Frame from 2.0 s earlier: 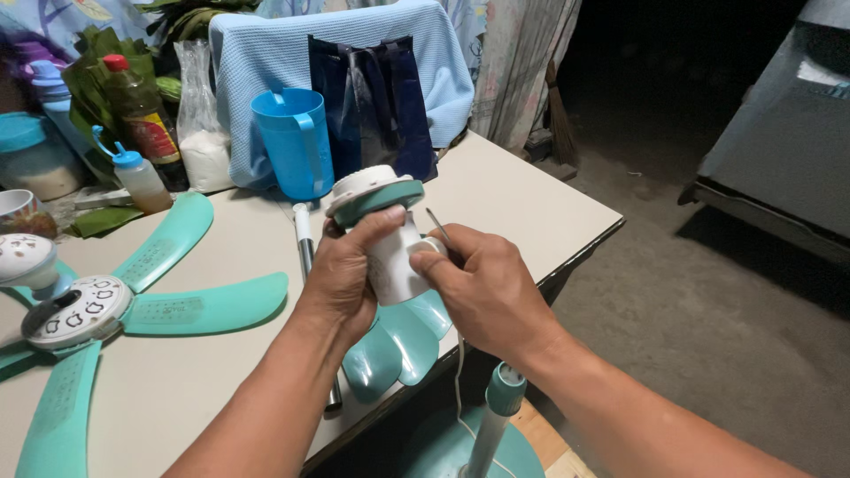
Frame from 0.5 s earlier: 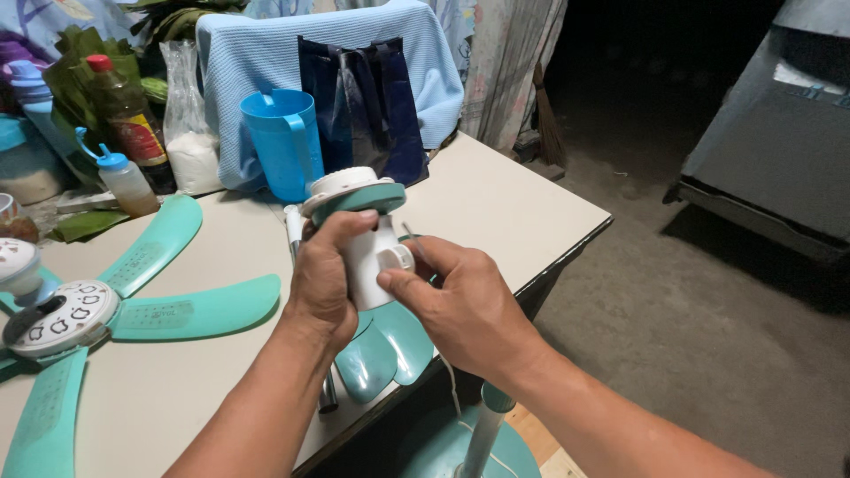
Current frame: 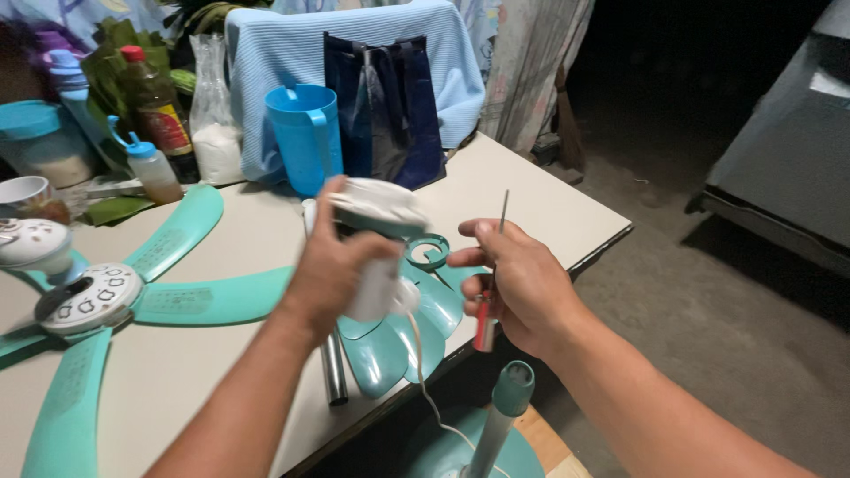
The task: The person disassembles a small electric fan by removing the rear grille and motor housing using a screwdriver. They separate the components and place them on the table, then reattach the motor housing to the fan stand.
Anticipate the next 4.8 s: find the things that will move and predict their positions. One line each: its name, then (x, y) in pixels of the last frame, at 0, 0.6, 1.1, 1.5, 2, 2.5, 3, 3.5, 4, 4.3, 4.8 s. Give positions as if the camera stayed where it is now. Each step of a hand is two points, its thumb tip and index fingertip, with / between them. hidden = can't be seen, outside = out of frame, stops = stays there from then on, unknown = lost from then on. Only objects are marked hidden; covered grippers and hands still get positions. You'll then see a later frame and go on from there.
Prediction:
white and teal fan motor housing with cord: (376, 246) (458, 266) (448, 284) (454, 278) (472, 232) (497, 205) (480, 227) (476, 237) (542, 227) (512, 254) (427, 258)
red-handled screwdriver: (491, 285) (518, 298) (490, 253) (508, 290) (538, 274) (530, 309) (530, 319) (544, 300) (582, 326) (591, 302) (533, 259)
left hand: (388, 248)/(343, 178) (481, 324)/(452, 249) (474, 367)/(468, 274) (477, 350)/(449, 260) (472, 271)/(434, 187) (314, 195)/(353, 208) (395, 214)/(413, 223) (466, 242)/(441, 196) (436, 313)/(428, 291) (480, 307)/(452, 234) (467, 290)/(431, 234)
right hand: (483, 223)/(463, 237) (478, 258)/(464, 262) (450, 285)/(449, 237) (454, 274)/(469, 254) (511, 212)/(488, 245) (569, 177)/(502, 207) (537, 187)/(481, 231) (535, 199)/(480, 251) (597, 202)/(549, 239) (537, 231)/(535, 272) (485, 202)/(476, 240)

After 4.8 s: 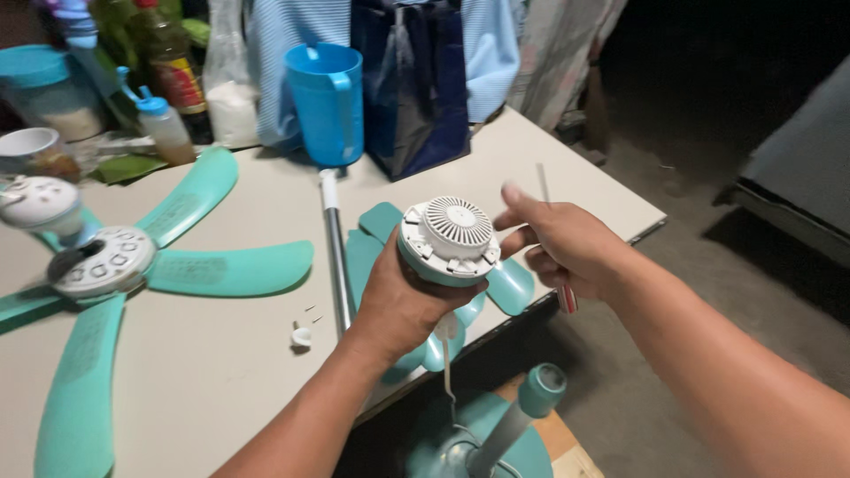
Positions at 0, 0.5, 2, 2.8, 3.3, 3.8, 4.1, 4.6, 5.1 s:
white and teal fan motor housing with cord: (448, 248) (363, 249) (500, 268) (517, 270) (522, 283) (518, 281) (514, 276) (519, 274) (512, 306)
red-handled screwdriver: (558, 252) hidden (594, 260) (608, 282) (600, 261) (592, 257) (593, 269) (622, 268) (611, 277)
teal plastic retaining ring: (439, 237) (427, 229) (549, 253) (587, 262) (588, 273) (589, 282) (576, 275) (585, 274) (588, 249)
left hand: (491, 286)/(452, 222) (405, 283)/(358, 225) (547, 313)/(495, 256) (542, 325)/(487, 269) (547, 347)/(510, 285) (547, 344)/(532, 280) (540, 338)/(520, 283) (540, 338)/(511, 266) (565, 301)/(552, 279)
right hand: (511, 188)/(495, 228) (451, 250)/(446, 239) (541, 207)/(530, 245) (591, 247)/(529, 244) (586, 268)/(527, 235) (583, 286)/(539, 223) (563, 273)/(525, 221) (574, 282)/(536, 218) (591, 239)/(523, 236)

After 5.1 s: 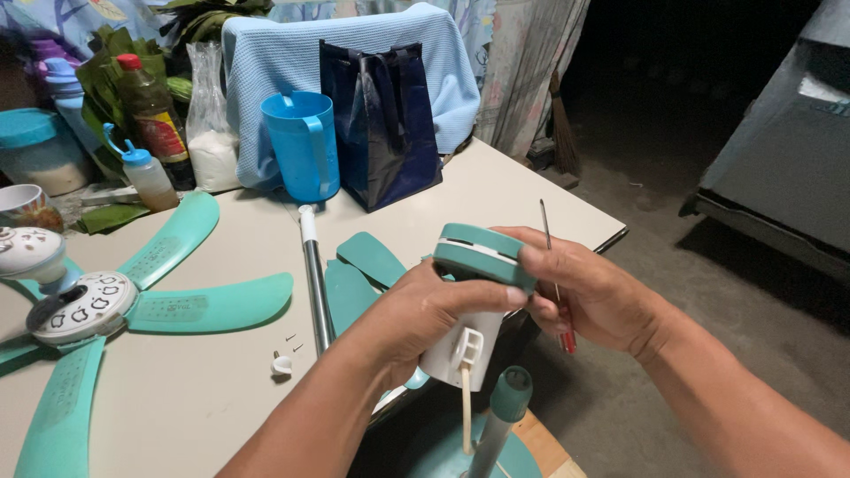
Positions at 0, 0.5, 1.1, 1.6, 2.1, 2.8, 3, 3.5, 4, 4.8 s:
white and teal fan motor housing with cord: (469, 312) (468, 308) (444, 266) (447, 265) (453, 279) (479, 304) (474, 301) (478, 293) (506, 263) (484, 289)
red-handled screwdriver: (555, 279) (561, 282) (540, 303) (514, 269) (549, 261) (578, 256) (574, 256) (558, 272) (525, 347) (564, 268)
teal plastic retaining ring: (482, 240) (475, 230) (422, 200) (422, 205) (437, 202) (490, 228) (488, 225) (493, 218) (514, 203) (502, 214)
left hand: (508, 301)/(507, 286) (451, 221)/(500, 256) (405, 215)/(438, 214) (410, 217)/(446, 232) (368, 213)/(485, 223) (467, 234)/(490, 223) (483, 233)/(448, 207) (515, 222)/(473, 215) (456, 220)/(479, 253) (529, 242)/(535, 232)
right hand: (529, 246)/(480, 250) (544, 200)/(488, 246) (473, 263)/(481, 263) (453, 298)/(469, 284) (502, 234)/(490, 217) (556, 228)/(517, 227) (548, 228)/(515, 228) (540, 229)/(505, 236) (556, 221)/(502, 254) (546, 231)/(503, 210)

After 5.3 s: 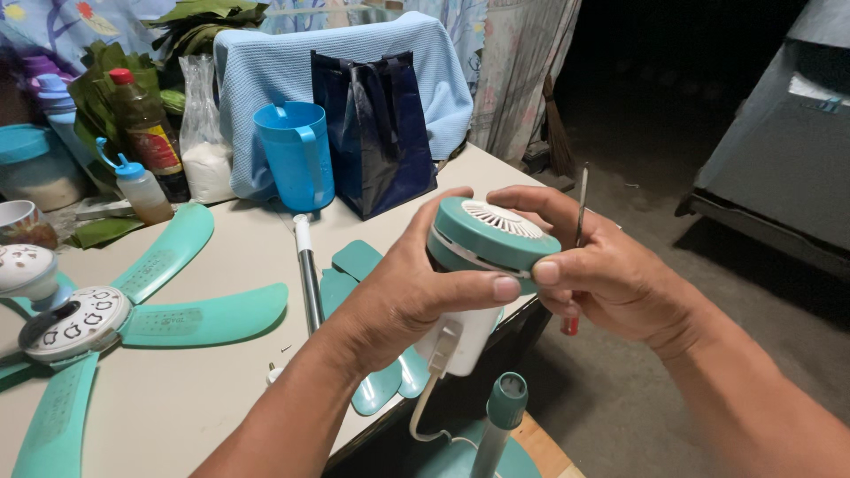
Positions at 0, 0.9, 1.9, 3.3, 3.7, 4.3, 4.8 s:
white and teal fan motor housing with cord: (475, 285) (463, 322) (492, 243) (519, 278) (514, 253) (551, 238) (523, 259)
red-handled screwdriver: (576, 252) (544, 300) (512, 338) (551, 385) (544, 363) (549, 375) (547, 385)
teal plastic retaining ring: (495, 231) (480, 244) hidden hidden hidden hidden hidden
left hand: (513, 285)/(477, 197) (494, 253)/(475, 282) (497, 306)/(469, 211) (503, 355)/(524, 231) (541, 341)/(488, 214) (523, 312)/(465, 179) (533, 347)/(507, 217)
right hand: (534, 267)/(496, 203) (512, 242)/(510, 301) (536, 233)/(499, 267) (538, 256)/(502, 305) (548, 238)/(508, 279) (546, 241)/(488, 282) (535, 254)/(510, 292)

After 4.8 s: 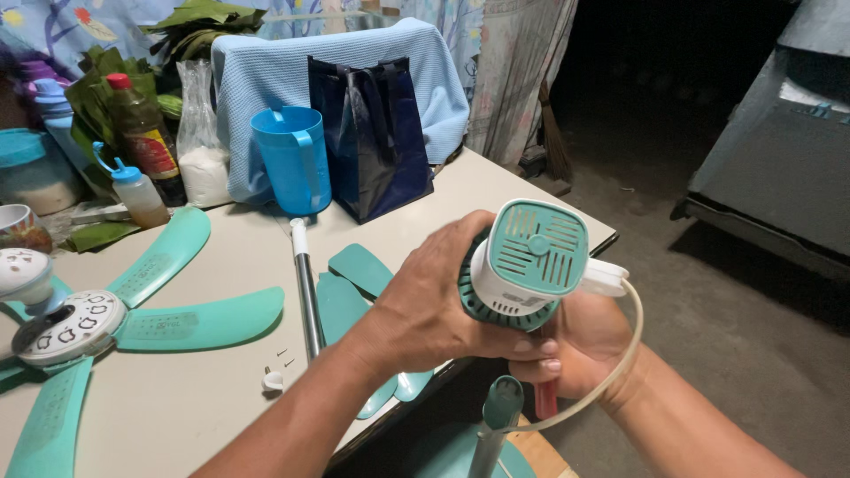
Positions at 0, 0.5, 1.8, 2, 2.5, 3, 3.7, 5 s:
white and teal fan motor housing with cord: (522, 266) (540, 248) (521, 263) (518, 262) (522, 258) (522, 261) (515, 268) (547, 266)
red-handled screwdriver: (546, 392) (513, 388) (525, 393) (525, 390) (524, 389) (530, 393) (522, 388) (518, 392)
left hand: (531, 354)/(506, 225) (558, 345)/(472, 205) (528, 356)/(506, 205) (524, 352)/(492, 202) (529, 352)/(489, 199) (534, 358)/(500, 210) (532, 362)/(484, 202) (552, 346)/(501, 215)
right hand: (533, 261)/(509, 299) (547, 244)/(502, 266) (541, 243)/(502, 277) (570, 229)/(502, 269) (550, 247)/(507, 271) (545, 250)/(503, 278) (561, 234)/(500, 268) (560, 244)/(497, 260)

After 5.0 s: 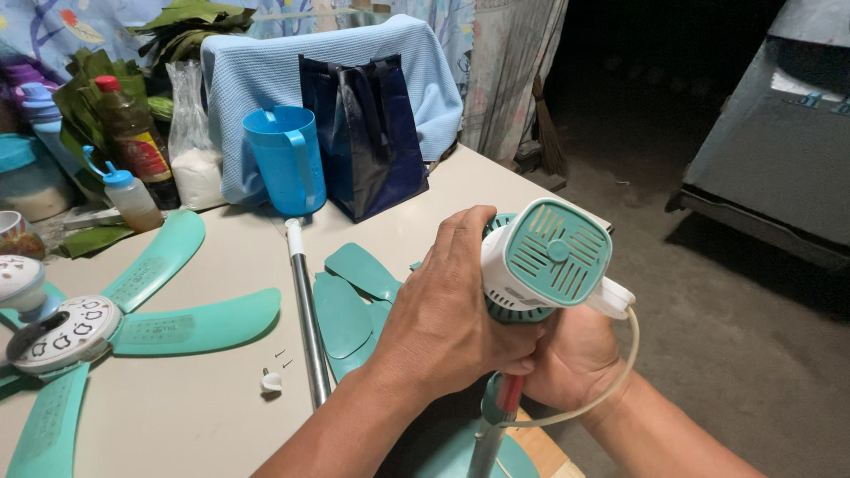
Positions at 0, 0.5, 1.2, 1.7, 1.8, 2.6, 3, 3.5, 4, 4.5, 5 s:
white and teal fan motor housing with cord: (538, 262) (540, 257) (525, 254) (520, 254) (504, 257) (491, 257) (485, 276) (499, 267) (522, 227) (529, 224) (519, 234)
red-handled screwdriver: (511, 389) (512, 386) (530, 347) (546, 338) (546, 325) (547, 311) (545, 308) (560, 287) (529, 317) (528, 328) (528, 325)
teal plastic retaining ring: hidden hidden hidden hidden hidden hidden hidden (495, 205) (482, 199) (478, 196) (464, 198)
left hand: (545, 342)/(491, 211) (540, 340)/(491, 207) (528, 332)/(467, 208) (442, 237)/(466, 228) (451, 224)/(479, 243) (461, 227)/(482, 246) (457, 227)/(496, 250) (462, 205)/(487, 215) (461, 186)/(487, 223) (479, 207)/(488, 223) (463, 208)/(466, 207)
right hand: (551, 239)/(488, 256) (546, 247)/(494, 259) (538, 259)/(514, 274) (542, 249)/(521, 274) (535, 254)/(515, 269) (530, 279)/(505, 270) (526, 252)/(498, 260) (542, 231)/(501, 216) (543, 245)/(509, 255) (547, 238)/(505, 259) (525, 239)/(501, 243)

